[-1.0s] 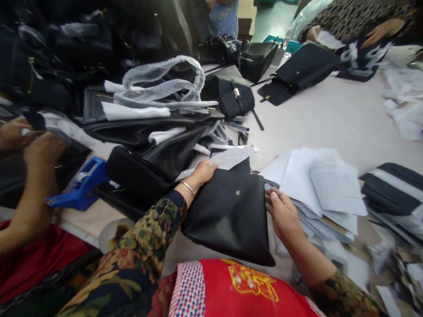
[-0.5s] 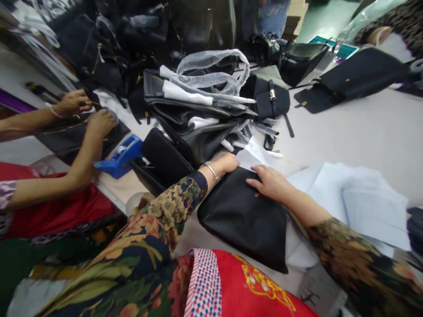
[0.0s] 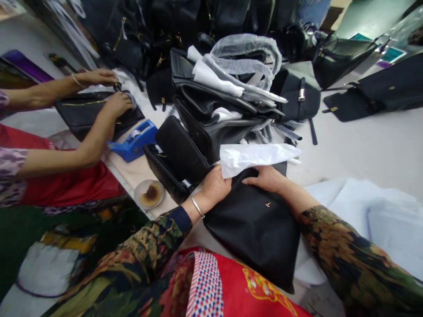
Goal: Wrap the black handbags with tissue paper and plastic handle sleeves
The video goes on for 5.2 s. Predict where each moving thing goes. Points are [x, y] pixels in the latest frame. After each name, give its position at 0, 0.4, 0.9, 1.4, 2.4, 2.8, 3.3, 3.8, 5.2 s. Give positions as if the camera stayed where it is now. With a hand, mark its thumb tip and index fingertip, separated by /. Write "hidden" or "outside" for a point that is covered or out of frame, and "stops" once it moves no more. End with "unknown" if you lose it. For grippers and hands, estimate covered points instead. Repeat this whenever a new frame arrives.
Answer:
black flap handbag with gold clasp: [256, 225] [258, 223] [262, 230] [257, 226] [258, 203] [261, 213] [267, 221] [266, 218] [267, 197]
crumpled white tissue sheet: [252, 157] [259, 150] [259, 150] [259, 150] [259, 150] [279, 129] [310, 176] [310, 176] hidden
left hand: [229, 174]/[231, 173] [237, 182]/[233, 170] [226, 239]/[213, 223] [215, 237]/[213, 234] [262, 230]/[269, 207] stops
right hand: [244, 180]/[242, 167] [248, 181]/[244, 163] [246, 185]/[250, 184] [239, 176]/[244, 177] [243, 166]/[245, 168] [286, 136]/[290, 132] [291, 230]/[289, 236] [280, 250]/[280, 255] outside

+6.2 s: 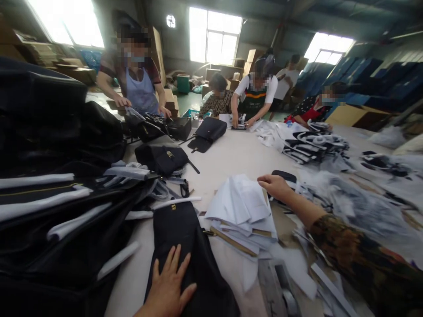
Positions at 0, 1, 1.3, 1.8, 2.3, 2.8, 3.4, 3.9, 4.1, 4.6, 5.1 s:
flat white tissue sheet: hidden hidden hidden hidden hidden [231, 200] [228, 201] [227, 204] [227, 204] [247, 213] [246, 238]
folded bunch of white tissue paper: [250, 198] [250, 198] [250, 198] [250, 198] [250, 198] [250, 198] [250, 198] [247, 197] [252, 200] [265, 167] [239, 193]
left hand: [192, 285]/[190, 256] [190, 286]/[189, 256] [193, 287]/[191, 257] [194, 292]/[191, 259] [226, 210]/[227, 213] [229, 219]/[228, 211] [235, 207]/[236, 211] [233, 211]/[231, 214] [232, 214]/[233, 218] [238, 246]/[238, 246] [230, 242]/[228, 243]
right hand: [261, 182]/[257, 182] [227, 215]/[225, 199] [209, 258]/[201, 239] [195, 304]/[193, 272] [192, 295]/[189, 269] [252, 206]/[260, 196] [240, 209]/[239, 213] [243, 210]/[255, 190] [251, 208]/[258, 192] [262, 179]/[267, 168] [251, 199]/[244, 186]

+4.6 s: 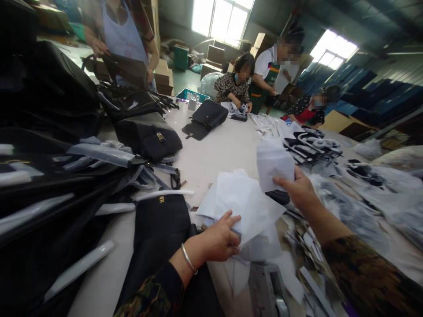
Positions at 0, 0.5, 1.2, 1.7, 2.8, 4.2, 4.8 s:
flat white tissue sheet: [250, 216] [250, 248] [202, 246] [192, 262] [166, 286] [182, 295] [179, 306]
folded bunch of white tissue paper: [274, 166] [238, 190] [245, 195] stops
left hand: [237, 253]/[237, 252] [230, 252]/[227, 252] [180, 224]/[185, 223] [148, 245]/[145, 227] [138, 263]/[135, 242] [150, 271]/[140, 261] [158, 288]/[152, 280]
right hand: [272, 180]/[278, 167] [252, 199]/[246, 184] [210, 226]/[210, 227] [193, 241]/[195, 232] [193, 281]/[195, 257] [161, 287]/[158, 254] [163, 285]/[160, 255]

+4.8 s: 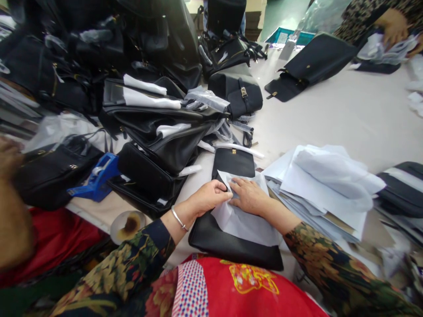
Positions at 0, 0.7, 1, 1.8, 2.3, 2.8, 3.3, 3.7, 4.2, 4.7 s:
flat white tissue sheet: [246, 211] [237, 209] [236, 209] [234, 209] [232, 215] stops
thin white paper roll: [239, 147] [239, 147] [239, 147] [239, 147] [231, 145] [222, 143] [217, 177] [218, 178] [225, 179] [234, 180]
left hand: [232, 196]/[226, 191] [216, 193]/[213, 187] unknown

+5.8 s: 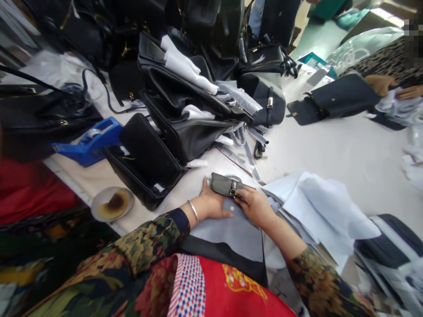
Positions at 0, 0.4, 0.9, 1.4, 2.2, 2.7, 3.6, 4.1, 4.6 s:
flat white tissue sheet: [230, 229] [230, 229] [230, 229] [227, 227] [225, 228] [226, 230] [242, 234] [245, 237] [242, 234]
left hand: [234, 216]/[234, 188] [223, 200]/[227, 199] [210, 204]/[209, 200] [219, 211]/[215, 207] [213, 212]/[213, 208] [211, 201]/[209, 196] [254, 238]/[242, 216] [235, 220]/[239, 217] [240, 210]/[236, 209]
right hand: [237, 199]/[234, 198] [238, 207]/[235, 205] [233, 220]/[232, 215] [239, 208]/[236, 212] [241, 220]/[235, 211] [240, 225]/[233, 209] [255, 225]/[259, 220] [254, 230]/[253, 225] unknown

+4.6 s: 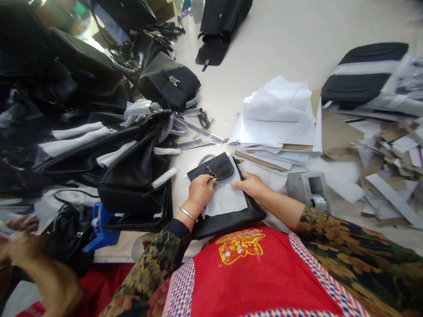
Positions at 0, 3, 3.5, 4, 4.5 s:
black flap handbag with gold clasp: [221, 195] [216, 200] [211, 219] [215, 216] [216, 238]
flat white tissue sheet: [223, 196] [216, 202] [212, 225] [218, 233] [223, 266]
thin white paper roll: hidden hidden hidden [208, 197] [207, 208]
left hand: [214, 180]/[215, 181] [196, 215]/[196, 206] [189, 227]/[187, 211] [190, 232]/[189, 222] [186, 245]/[180, 221]

